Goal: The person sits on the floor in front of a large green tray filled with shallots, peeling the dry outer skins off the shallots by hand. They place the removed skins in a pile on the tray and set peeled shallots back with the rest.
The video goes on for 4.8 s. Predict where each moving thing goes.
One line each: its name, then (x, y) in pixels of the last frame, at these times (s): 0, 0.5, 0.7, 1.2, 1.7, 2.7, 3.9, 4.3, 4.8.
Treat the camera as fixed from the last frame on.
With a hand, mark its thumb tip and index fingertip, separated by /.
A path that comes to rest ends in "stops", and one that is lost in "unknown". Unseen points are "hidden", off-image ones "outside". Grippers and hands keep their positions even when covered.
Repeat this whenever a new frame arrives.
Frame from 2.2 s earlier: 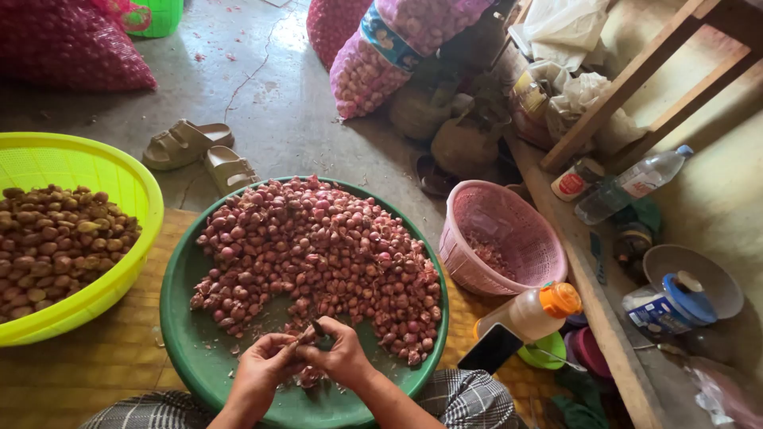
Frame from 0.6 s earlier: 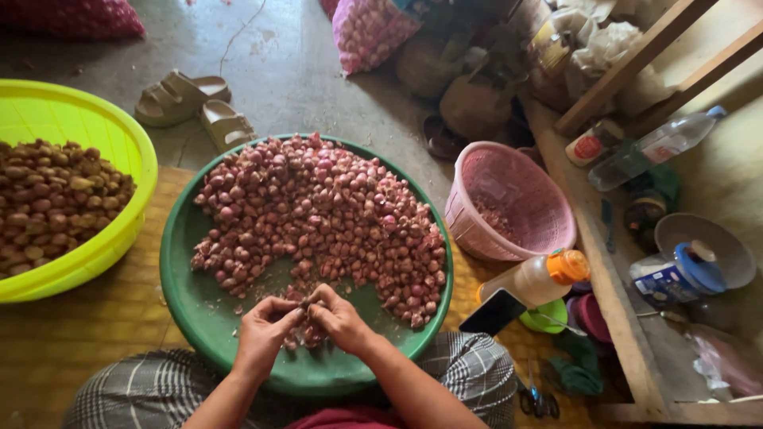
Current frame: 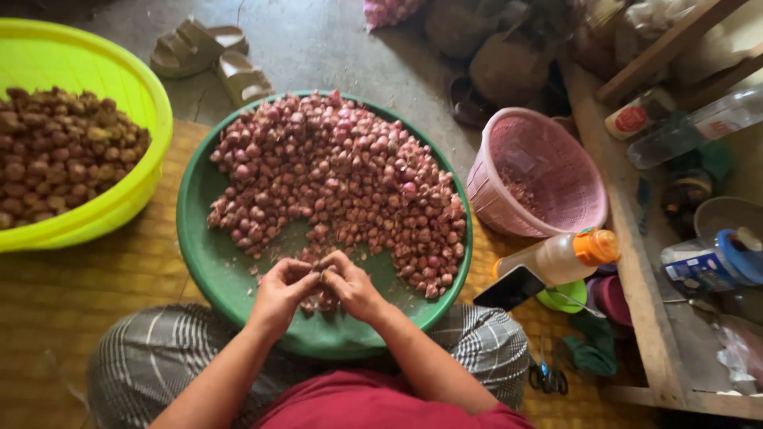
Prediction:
small dark knife: (318, 267) (344, 249) (346, 248) (344, 252) (340, 256) (365, 243) (351, 252) (342, 260) (353, 259)
left hand: (314, 274)/(312, 269) (273, 230)/(277, 231) (310, 239)/(304, 222) (324, 257)/(324, 260) (326, 267)/(324, 274) (271, 213)/(265, 208) (333, 257)/(332, 255) (328, 260)/(327, 257) (328, 263)/(329, 256)
right hand: (325, 272)/(320, 269) (351, 254)/(344, 247) (351, 252)/(345, 246) (330, 267)/(341, 229) (329, 278)/(336, 238) (348, 261)/(348, 238) (358, 257)/(345, 242) (343, 267)/(338, 260) (358, 257)/(348, 243)

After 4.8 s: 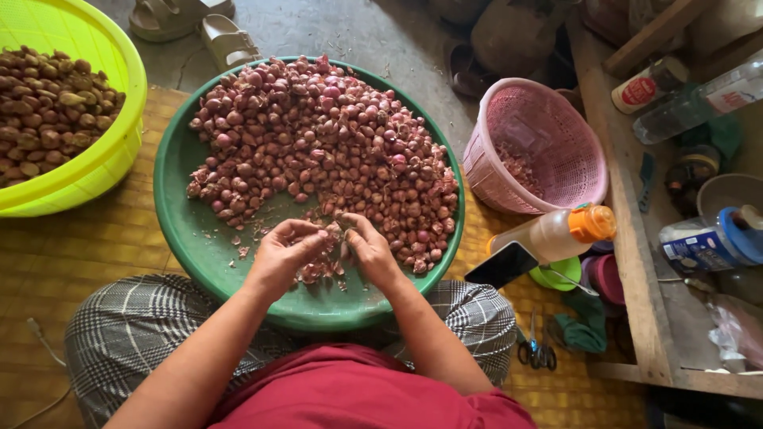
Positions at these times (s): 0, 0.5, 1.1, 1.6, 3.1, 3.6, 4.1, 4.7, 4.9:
small dark knife: (343, 234) (333, 238) (332, 238) (332, 240) (343, 239) (350, 230) (337, 234) (362, 225) (360, 223)
left hand: (317, 237)/(318, 231) (309, 240)/(314, 232) (311, 241)/(312, 233) (311, 243)/(309, 233) (324, 237)/(317, 231) (314, 232)/(316, 224) (303, 230)/(303, 225) (280, 197)/(277, 188) (310, 210)/(308, 208)
right hand: (349, 232)/(339, 217) (338, 242)/(326, 230) (334, 247)/(324, 235) (335, 244)/(323, 230) (336, 241)/(332, 223) (353, 233)/(345, 216) (337, 243)/(327, 225) (368, 225)/(358, 215) (369, 227)/(358, 217)

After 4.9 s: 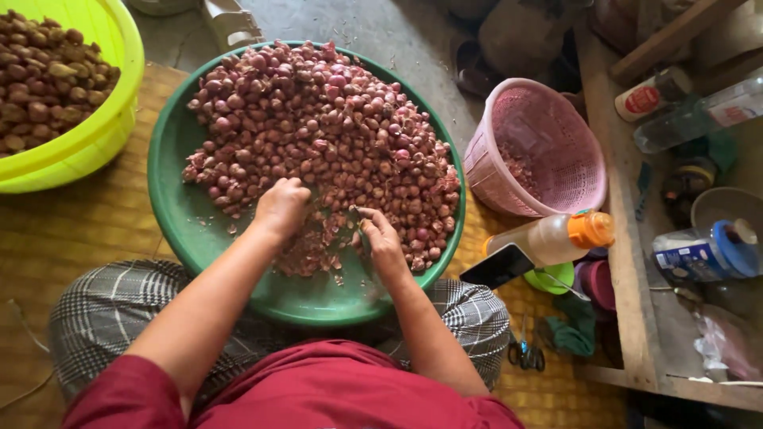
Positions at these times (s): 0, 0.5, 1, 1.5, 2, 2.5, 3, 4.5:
small dark knife: (358, 217) (348, 220) (329, 233) (333, 228) (333, 238) (330, 234) (344, 220) (328, 235)
small red shallot: hidden (275, 203) (317, 231) (319, 234) (321, 233) (324, 237) hidden hidden
left hand: (307, 201)/(305, 199) (284, 206)/(282, 198) (312, 230)/(311, 230) (313, 237)/(316, 231) (311, 231)/(312, 228) (315, 239)/(315, 235) (125, 97)/(88, 67) (311, 233)/(309, 227)
right hand: (366, 222)/(356, 211) (357, 223)/(347, 215) (318, 242)/(322, 228) (333, 233)/(331, 222) (330, 242)/(323, 226) (333, 239)/(325, 227) (351, 228)/(339, 212) (324, 240)/(319, 226)

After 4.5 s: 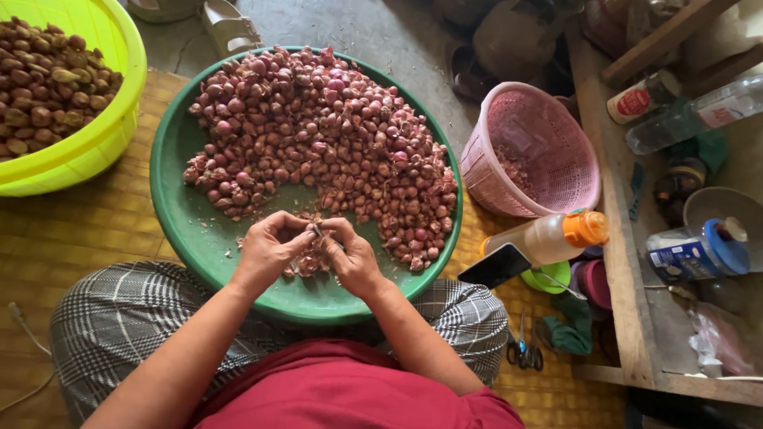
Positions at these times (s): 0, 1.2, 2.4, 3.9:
small red shallot: (314, 230) (324, 243) hidden hidden
left hand: (310, 235)/(308, 229) (313, 246)/(316, 239) (279, 204)/(283, 201) (314, 235)/(310, 228)
right hand: (324, 241)/(319, 227) (323, 255)/(324, 233) (341, 239)/(336, 230) (331, 247)/(326, 225)

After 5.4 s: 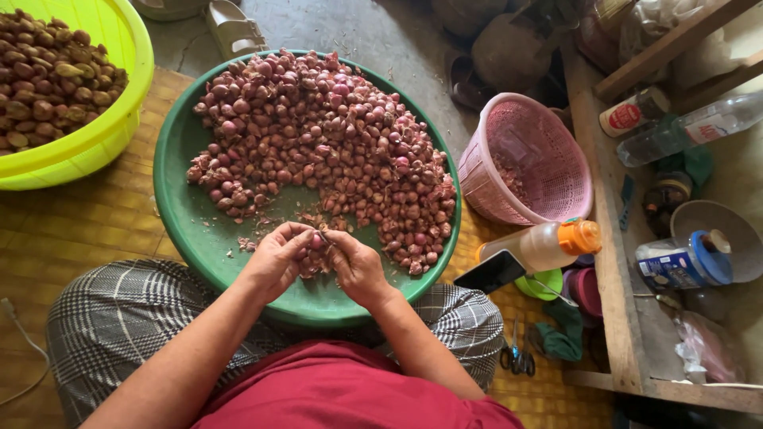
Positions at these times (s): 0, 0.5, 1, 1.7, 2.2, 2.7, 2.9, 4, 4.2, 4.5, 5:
small dark knife: (325, 238) (334, 241) (328, 238) (329, 241) (350, 229) (345, 229) (324, 236) (328, 242) (337, 243) (338, 227) (335, 231)
small red shallot: hidden hidden hidden hidden hidden hidden (314, 233) (320, 252) (321, 252) (322, 248) hidden
left hand: (304, 232)/(310, 233) (306, 238)/(309, 226) (302, 233)/(311, 226) (307, 240)/(307, 228) (185, 117)/(109, 81) (282, 190)/(280, 182) (311, 230)/(309, 230) (325, 258)/(322, 256) (315, 250)/(314, 247) (312, 241)/(325, 232) (280, 221)/(277, 214)
right hand: (332, 250)/(326, 233) (339, 250)/(328, 232) (333, 249)/(323, 232) (330, 250)/(319, 232) (356, 235)/(344, 221) (348, 238)/(341, 227) (316, 248)/(320, 233) (328, 255)/(326, 242) (328, 253)/(327, 249) (337, 244)/(339, 222) (334, 244)/(333, 226)

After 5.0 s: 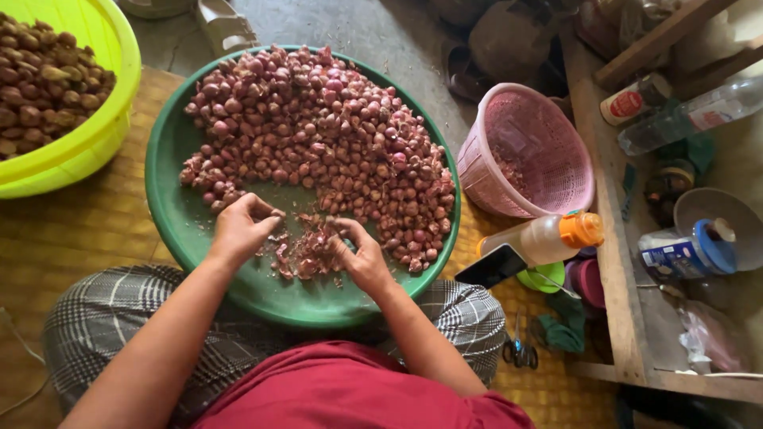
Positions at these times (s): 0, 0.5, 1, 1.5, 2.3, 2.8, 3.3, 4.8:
small dark knife: (334, 229) (327, 234) (325, 244) (322, 239) (323, 238) (329, 236) (324, 238) (327, 244)
small red shallot: (272, 216) (311, 231) (313, 238) (314, 237) (311, 233) (307, 232) (312, 233) (317, 243)
left hand: (278, 220)/(275, 212) (305, 235)/(304, 229) (309, 240)/(305, 235) (314, 242)/(309, 238) (300, 235)/(301, 230) (301, 236)/(309, 225) (300, 235)/(306, 228) (315, 241)/(312, 245)
right hand: (333, 242)/(332, 224) (327, 247)/(320, 225) (321, 249)/(317, 228) (323, 245)/(318, 232) (330, 245)/(318, 233) (331, 243)/(323, 228) (326, 249)/(317, 232) (311, 255)/(317, 248)

